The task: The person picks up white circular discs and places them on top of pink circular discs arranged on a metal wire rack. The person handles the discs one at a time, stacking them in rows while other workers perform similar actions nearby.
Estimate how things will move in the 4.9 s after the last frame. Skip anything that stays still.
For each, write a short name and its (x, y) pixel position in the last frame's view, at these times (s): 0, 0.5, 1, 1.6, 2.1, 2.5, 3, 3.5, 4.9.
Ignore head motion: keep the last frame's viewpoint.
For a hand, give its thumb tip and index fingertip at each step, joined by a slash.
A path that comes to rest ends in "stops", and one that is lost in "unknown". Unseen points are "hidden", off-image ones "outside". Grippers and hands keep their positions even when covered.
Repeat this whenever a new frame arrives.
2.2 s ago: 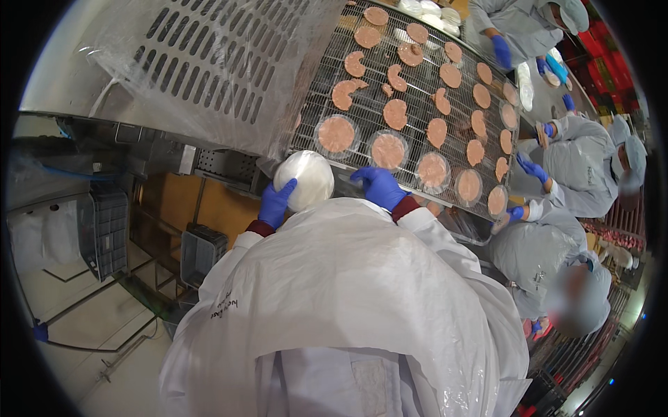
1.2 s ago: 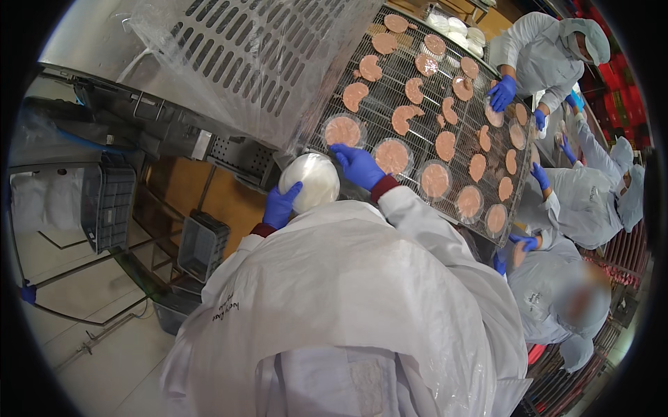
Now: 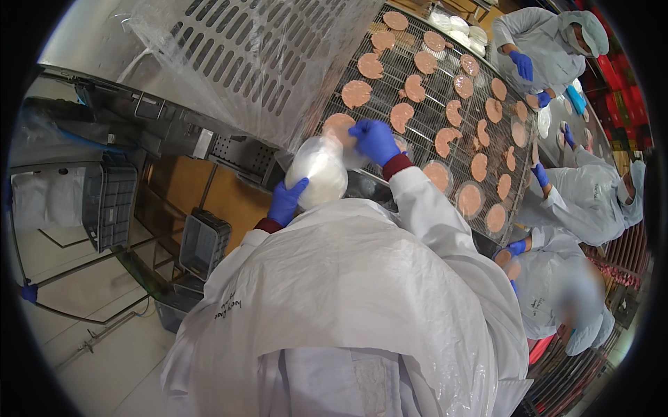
stack of white discs: (317, 177) (313, 176) (320, 171) (318, 170) (323, 169) (334, 168) (324, 167) (326, 162) (337, 167)
translucent round sheet: (350, 146) (444, 162) stops
translucent round sheet: hidden hidden hidden (324, 145) (370, 133) (469, 181) stops
translucent round sheet: hidden hidden hidden hidden hidden (363, 136) (385, 116) (425, 124) (479, 151)
left hand: (306, 180)/(305, 176) (303, 180)/(301, 175) (308, 175)/(307, 170) (309, 176)/(307, 170) (312, 173)/(310, 167) (326, 166)/(325, 158) (314, 170)/(313, 164) (315, 163)/(314, 158) (330, 162)/(328, 154)
right hand: (358, 135)/(352, 131) (357, 174)/(353, 167) (367, 149)/(363, 144) (342, 152)/(342, 143) (366, 153)/(370, 145) (356, 152)/(358, 147) (379, 129)/(374, 121) (415, 143)/(417, 129) (360, 152)/(362, 150)

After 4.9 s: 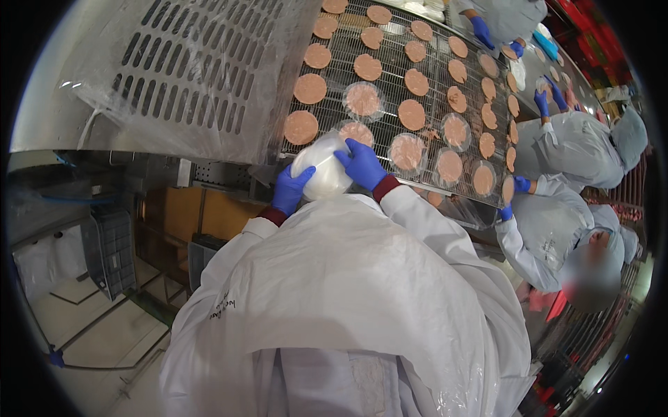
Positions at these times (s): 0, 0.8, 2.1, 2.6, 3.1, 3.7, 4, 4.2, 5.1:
stack of white discs: (320, 173) (302, 176) (300, 180) (302, 167) (304, 155) (305, 156) (283, 154) (290, 160) (286, 133)
translucent round sheet: (330, 152) (334, 134) (389, 146) (389, 146) hidden hidden hidden hidden hidden
translucent round sheet: hidden hidden (324, 137) (414, 147) (414, 147) (414, 147) (414, 147) (414, 147) hidden
translucent round sheet: hidden hidden hidden (303, 148) (333, 135) (338, 155) (309, 156) hidden hidden
left hand: (312, 170)/(309, 162) (292, 180)/(289, 175) (291, 182)/(288, 177) (292, 169)/(290, 162) (294, 156)/(295, 151) (298, 138)/(309, 144) (277, 144)/(289, 145) (285, 153)/(291, 152) (279, 129)/(278, 126)
right hand: (341, 153)/(343, 149) (334, 147)/(331, 132) (331, 127)/(334, 128) (319, 142)/(320, 131) (351, 134)/(348, 131) (350, 150)/(348, 153) (319, 152)/(317, 150) (316, 151)/(315, 150) (300, 120)/(303, 112)

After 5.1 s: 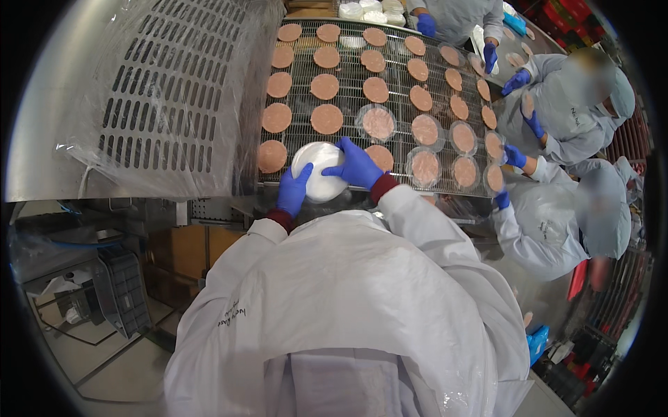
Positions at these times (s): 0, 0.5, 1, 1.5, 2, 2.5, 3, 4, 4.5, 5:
stack of white discs: (319, 171) (317, 190) (317, 185) (296, 193) (298, 191) (292, 195) (290, 192) (285, 197) (288, 194) (283, 198)
translucent round sheet: hidden hidden (318, 159) (329, 148) (340, 161) (340, 161) hidden hidden hidden hidden
translucent round sheet: hidden hidden hidden hidden (333, 139) (366, 120) hidden hidden hidden hidden
translucent round sheet: hidden hidden hidden hidden hidden hidden (322, 62) (364, 89) stops
translucent round sheet: hidden hidden hidden hidden hidden hidden hidden hidden (345, 157) (367, 157)
left hand: (312, 167)/(308, 163) (304, 187)/(303, 182) (304, 180)/(302, 176) (284, 196)/(282, 191) (288, 191)/(287, 188) (279, 195)/(277, 192) (279, 191)/(275, 189) (275, 196)/(273, 193) (275, 193)/(274, 191) (273, 198)/(272, 196)
right hand: (335, 155)/(336, 145) (393, 165)/(395, 156) (336, 159)/(339, 160) (345, 155)/(342, 144) (351, 136)/(351, 139) (309, 162)/(307, 154) (343, 78)/(341, 73) (340, 134)/(336, 125) (357, 166)/(350, 156) (377, 128)/(375, 126)

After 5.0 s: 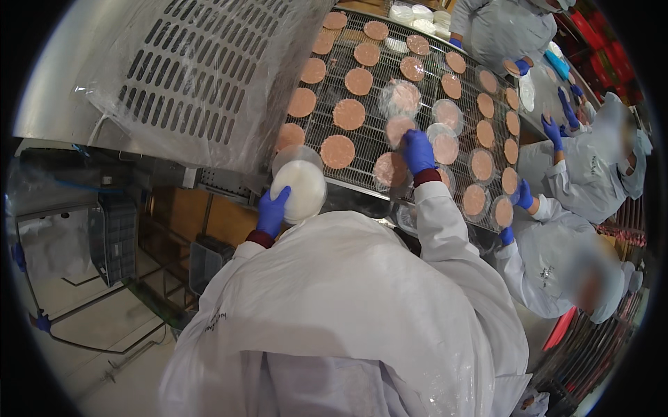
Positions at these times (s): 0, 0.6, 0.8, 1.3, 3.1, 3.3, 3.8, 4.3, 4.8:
stack of white discs: (299, 191) (300, 188) (296, 189) (318, 170) (347, 175) (352, 175) (337, 171) (352, 180) (325, 178)
translucent round sheet: (401, 131) (422, 134) hidden hidden hidden hidden hidden hidden hidden
translucent round sheet: hidden (389, 79) (404, 87) (404, 87) hidden hidden hidden hidden hidden
translucent round sheet: hidden hidden hidden hidden hidden hidden (411, 90) (434, 103) (434, 103)
translucent round sheet: hidden hidden hidden hidden hidden hidden hidden (369, 166) (399, 157)
left hand: (289, 189)/(287, 186) (290, 186)/(289, 183) (285, 187)/(283, 184) (308, 168)/(307, 163) (340, 167)/(338, 161) (345, 167)/(343, 160) (326, 166)/(323, 161) (343, 174)/(341, 168) (314, 174)/(313, 170)
right hand: (408, 142)/(407, 139) (385, 84)/(385, 82) (454, 103)/(459, 100) (423, 128)/(421, 127) (414, 148)/(414, 143) (394, 181)/(398, 172) (418, 94)/(417, 85) (385, 171)/(384, 170) (406, 147)/(407, 151)

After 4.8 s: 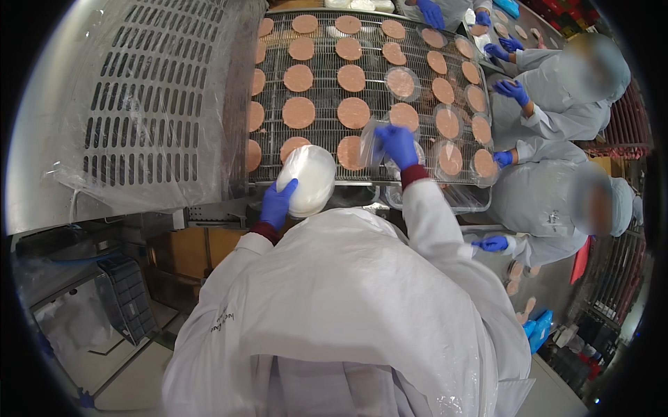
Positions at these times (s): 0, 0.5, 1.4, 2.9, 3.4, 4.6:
stack of white discs: (307, 182) (305, 178) (327, 177) (315, 160) (308, 161) (311, 169)
translucent round sheet: (376, 143) (372, 110) (450, 125) hidden hidden hidden
translucent round sheet: hidden hidden hidden hidden (388, 76) (424, 86)
left hand: (295, 182)/(294, 178) (294, 178)/(292, 173) (314, 175)/(312, 170) (305, 162)/(303, 159) (292, 164)/(291, 161) (301, 169)/(299, 163)
right hand: (381, 131)/(383, 134) (375, 124)/(373, 119) (424, 160)/(424, 155) (348, 124)/(350, 117) (368, 76)/(370, 74) (334, 147)/(332, 138)

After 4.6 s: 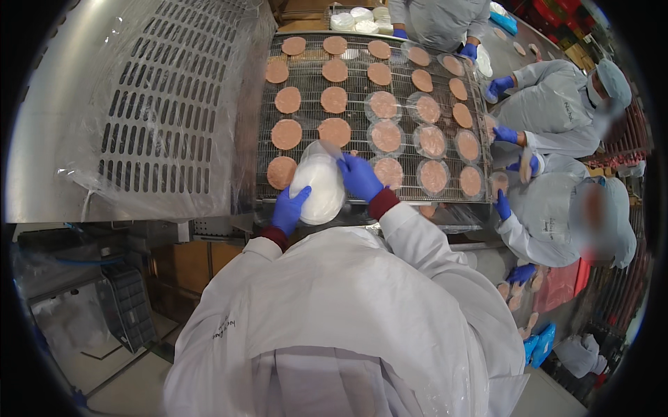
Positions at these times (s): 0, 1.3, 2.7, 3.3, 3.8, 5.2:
stack of white discs: (317, 190) (296, 195) (261, 197) (253, 205) (257, 201) (240, 214)
translucent round sheet: (325, 160) (385, 135) hidden hidden hidden hidden
translucent round sheet: hidden hidden (285, 138) (304, 135) (304, 135) hidden
translucent round sheet: hidden hidden hidden (267, 129) (279, 135) (279, 135)
left hand: (308, 189)/(306, 183) (286, 198)/(285, 196) (254, 196)/(254, 191) (242, 203)/(242, 199) (245, 200)/(244, 196) (230, 216)/(230, 213)
right hand: (340, 168)/(338, 159) (331, 184)/(330, 177) (302, 153)/(294, 143) (277, 128)/(273, 122) (265, 185)/(268, 177) (241, 150)/(241, 141)

